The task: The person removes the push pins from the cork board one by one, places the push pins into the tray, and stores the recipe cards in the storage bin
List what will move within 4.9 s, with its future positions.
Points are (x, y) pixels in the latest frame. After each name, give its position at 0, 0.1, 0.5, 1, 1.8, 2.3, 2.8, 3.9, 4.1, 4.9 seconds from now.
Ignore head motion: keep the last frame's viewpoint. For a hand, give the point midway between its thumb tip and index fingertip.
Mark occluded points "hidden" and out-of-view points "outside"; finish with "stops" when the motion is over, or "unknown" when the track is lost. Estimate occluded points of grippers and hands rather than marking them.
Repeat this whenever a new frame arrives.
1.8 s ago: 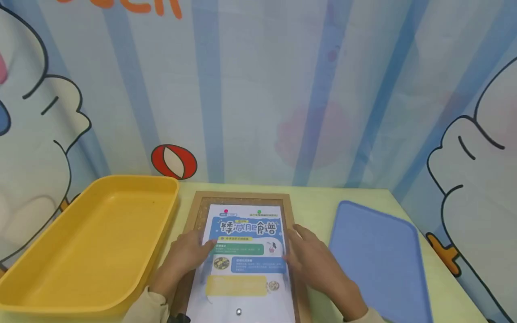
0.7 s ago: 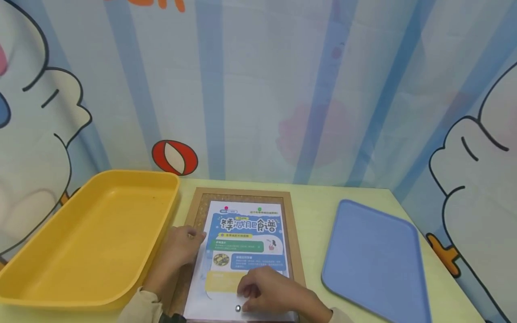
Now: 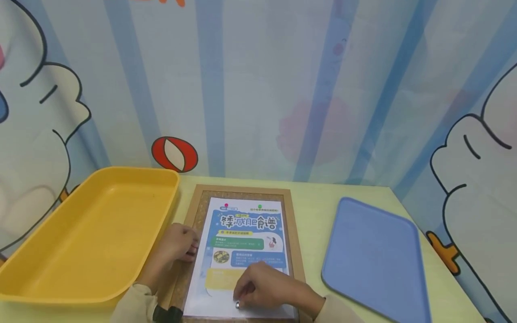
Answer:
silver push pin: (238, 304) (238, 304) hidden hidden hidden hidden hidden hidden hidden (282, 257)
right hand: (239, 292) (239, 293) (237, 296) (237, 297) (236, 301) (236, 300) (236, 302) (250, 272) (256, 268) (281, 250)

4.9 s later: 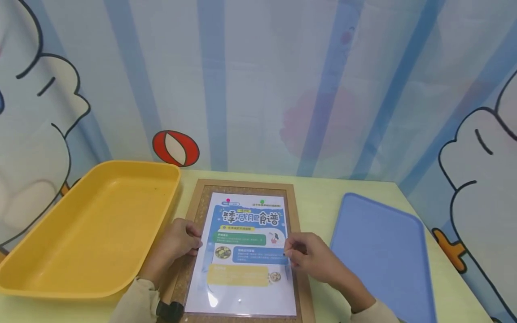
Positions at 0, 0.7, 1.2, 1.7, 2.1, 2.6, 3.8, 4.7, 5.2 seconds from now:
silver push pin: (284, 254) (344, 245) (369, 253) (371, 256) stops
right hand: (284, 247) (336, 238) (362, 245) (364, 249) (364, 249) (363, 242) (299, 206) (271, 199) (265, 198)

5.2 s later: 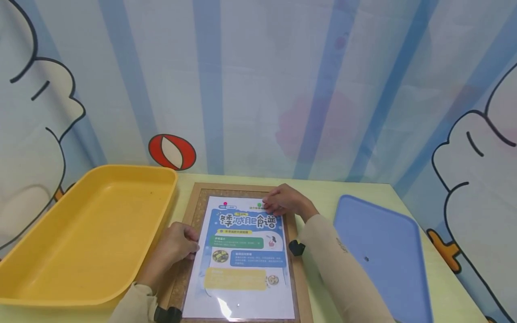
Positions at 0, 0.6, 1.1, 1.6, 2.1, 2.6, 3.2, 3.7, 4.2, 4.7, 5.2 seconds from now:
green push pin: (259, 205) (260, 205) (260, 205) hidden hidden hidden hidden hidden (271, 199) (304, 202) (335, 210)
right hand: (262, 200) (260, 198) (258, 199) (257, 201) (257, 201) (257, 201) (259, 202) (257, 201) (267, 194) (298, 194) (326, 202)

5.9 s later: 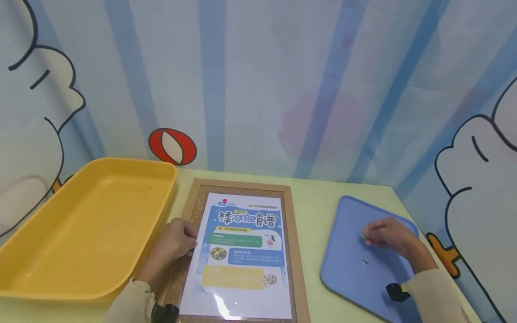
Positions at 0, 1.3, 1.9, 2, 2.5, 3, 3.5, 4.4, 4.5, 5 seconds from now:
green push pin: (364, 236) (364, 255) (364, 256) (364, 256) (368, 259) stops
right hand: (355, 229) (357, 246) (357, 247) (357, 247) (358, 244) (344, 224) (310, 205) (258, 196) (254, 196) (237, 197)

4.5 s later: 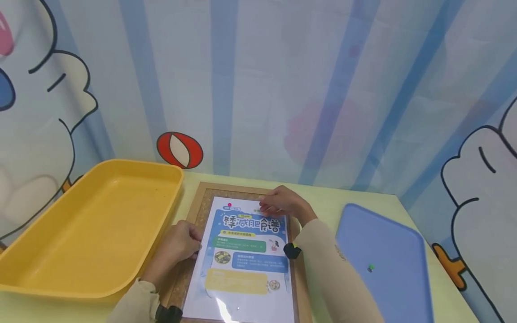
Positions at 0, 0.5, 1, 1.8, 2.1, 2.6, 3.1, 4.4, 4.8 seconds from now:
right hand: (258, 200) (241, 201) (233, 201) stops

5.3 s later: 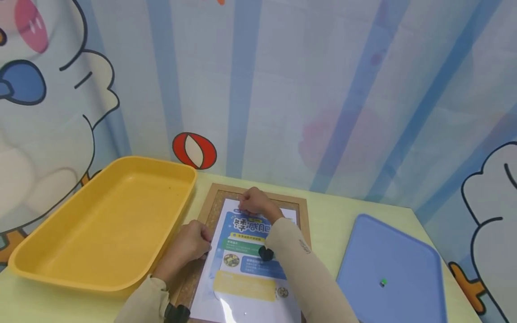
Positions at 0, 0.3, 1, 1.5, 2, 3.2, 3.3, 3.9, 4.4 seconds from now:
pink push pin: (241, 209) (245, 210) (287, 215) (325, 224) (350, 235) (382, 269) stops
right hand: (242, 203) (246, 204) (283, 207) (318, 218) (341, 230) (373, 260) (371, 260) (373, 257) (364, 244)

